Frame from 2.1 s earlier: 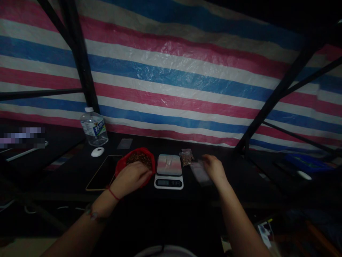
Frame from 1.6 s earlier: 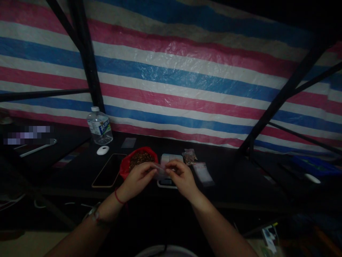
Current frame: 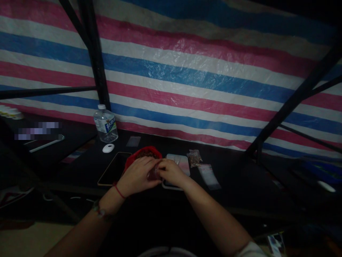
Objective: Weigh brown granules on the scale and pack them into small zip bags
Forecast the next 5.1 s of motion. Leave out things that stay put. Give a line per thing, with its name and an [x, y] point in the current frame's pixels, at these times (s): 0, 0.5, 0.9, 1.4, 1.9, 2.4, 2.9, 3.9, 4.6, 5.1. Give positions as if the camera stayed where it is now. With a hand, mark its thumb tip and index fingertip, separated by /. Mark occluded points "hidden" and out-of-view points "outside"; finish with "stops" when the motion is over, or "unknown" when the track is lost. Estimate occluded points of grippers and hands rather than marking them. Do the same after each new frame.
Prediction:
small clear zip bag: [154, 173] [142, 159] [140, 160] [140, 161] [136, 159] [138, 160] [139, 156] [140, 158] [135, 154] [139, 157]
small clear measuring cup: [176, 162] [176, 162] [169, 157] [153, 162] [153, 160] [151, 162] [148, 161] [148, 159] [148, 158] [157, 158]
left hand: [159, 181]/[161, 162] [147, 162]/[147, 151] [142, 164]/[142, 161] [142, 167]/[141, 165] [140, 163]/[140, 160] [141, 166]/[141, 163] [145, 160]/[144, 155] [145, 162]/[145, 158] [142, 156]/[142, 151] [147, 162]/[144, 155]
right hand: [158, 171]/[156, 177] [174, 159]/[175, 147] [168, 162]/[165, 151] [156, 164]/[152, 163] [152, 167]/[149, 159] [153, 166]/[148, 162] [148, 168]/[144, 163] [150, 163]/[146, 162] [146, 166]/[144, 156] [156, 164]/[155, 155]

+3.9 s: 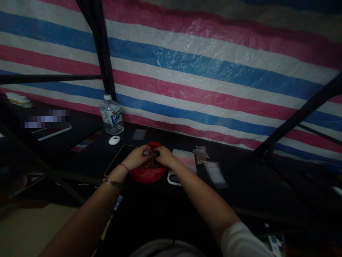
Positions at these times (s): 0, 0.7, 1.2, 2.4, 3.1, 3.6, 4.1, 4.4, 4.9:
small clear zip bag: [146, 152] [142, 148] [145, 151] [179, 173] [182, 171] [172, 175] [163, 163] stops
small clear measuring cup: [154, 153] [154, 152] [164, 153] [187, 158] [187, 158] [187, 158] [184, 155] [179, 156] [172, 159]
left hand: [151, 156]/[151, 152] [149, 150]/[148, 145] [154, 157]/[150, 149] [179, 187]/[177, 161] [176, 179]/[174, 159] [176, 182]/[177, 168] [169, 168]/[168, 157] stops
right hand: [156, 158]/[152, 156] [152, 160]/[150, 150] [162, 159]/[161, 150] [185, 178]/[179, 170] [187, 179]/[185, 168] [190, 164]/[186, 160] [183, 160]/[185, 149] [175, 163]/[177, 151] [170, 166]/[167, 157]

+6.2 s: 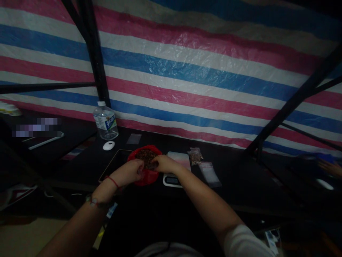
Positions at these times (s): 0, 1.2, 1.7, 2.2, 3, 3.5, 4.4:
small clear zip bag: [141, 170] [137, 158] [136, 155] [140, 156] [176, 199] [177, 186] [155, 164]
small clear measuring cup: [153, 164] [149, 160] [153, 158] [175, 155] [181, 161] stops
left hand: [140, 173]/[141, 172] [143, 160]/[144, 159] [145, 159]/[141, 153] [151, 159]/[146, 156] [177, 203]/[179, 196] [173, 194]/[178, 180] [163, 167]/[160, 160]
right hand: [153, 170]/[149, 167] [147, 168]/[144, 159] [151, 165]/[150, 154] [173, 160]/[174, 152] [175, 196]/[174, 201] [181, 196]/[176, 182] [179, 153]/[182, 143]

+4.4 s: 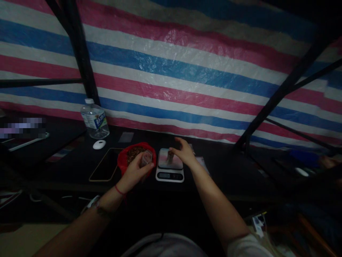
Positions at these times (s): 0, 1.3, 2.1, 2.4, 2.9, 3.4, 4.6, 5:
small clear zip bag: [146, 160] [149, 166] [148, 179] [159, 186] [165, 181] [165, 178] [166, 183] [168, 178]
small clear measuring cup: [170, 156] [160, 160] [172, 160] [171, 156] stops
left hand: [154, 162]/[151, 156] [157, 169]/[156, 160] [147, 165]/[163, 172] [158, 179]/[168, 175] [166, 180]/[166, 173] [161, 170]/[160, 170] [165, 177]/[165, 179] [162, 172]/[162, 174]
right hand: [170, 149]/[174, 139] [157, 165]/[151, 153] [168, 162]/[166, 154] [166, 179]/[166, 180] [171, 172]/[170, 172] [171, 171]/[171, 172] [167, 177]/[165, 179] [172, 170]/[170, 173]

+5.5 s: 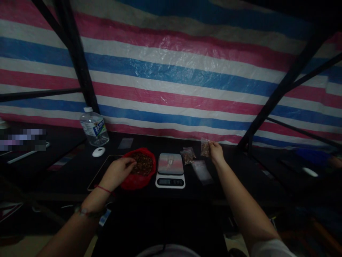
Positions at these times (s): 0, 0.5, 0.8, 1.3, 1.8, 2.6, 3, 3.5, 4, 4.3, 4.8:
small clear measuring cup: [170, 161] [170, 161] [171, 159] [147, 162] [139, 164] [146, 159] [149, 159] [144, 162] [144, 158] [145, 157] [154, 156]
left hand: [136, 163]/[137, 163] [137, 165]/[136, 161] [142, 167]/[144, 164] [136, 172]/[133, 166] [136, 168]/[138, 166] [143, 162]/[145, 158] [143, 158]/[147, 157] [139, 168]/[142, 163] [141, 158]/[146, 156] [138, 155]/[141, 155] [141, 157]/[144, 155]
right hand: [209, 141]/[207, 143] [182, 149]/[183, 144] [170, 162]/[168, 154] [149, 165]/[148, 163] [142, 168]/[138, 167] [147, 166]/[147, 162] [151, 164]/[149, 160] [146, 164]/[145, 164] [143, 165]/[144, 159] [145, 165]/[144, 158] [153, 162]/[153, 155]

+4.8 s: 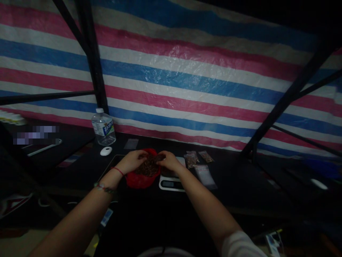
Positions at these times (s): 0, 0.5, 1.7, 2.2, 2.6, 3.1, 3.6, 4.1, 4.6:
small clear measuring cup: [160, 158] [176, 163] [176, 163] [176, 163] [176, 163] [176, 163] [176, 163] [176, 162] [168, 165]
small clear zip bag: hidden hidden [176, 186] [168, 175] [169, 185] [172, 186] [170, 191] [158, 177] [155, 172]
left hand: [147, 158]/[149, 156] [150, 162]/[152, 161] [169, 185]/[170, 187] [166, 177]/[166, 179] [168, 185]/[166, 192] [171, 188]/[168, 197] [175, 207]/[177, 181] [164, 183]/[162, 168] [162, 177]/[159, 166]
right hand: [158, 164]/[157, 157] [188, 164]/[191, 156] [177, 176]/[174, 181] [172, 184]/[173, 169] [178, 183]/[172, 177] [178, 190]/[171, 191] [170, 195]/[168, 192] [176, 166]/[181, 154] [165, 174]/[164, 158]

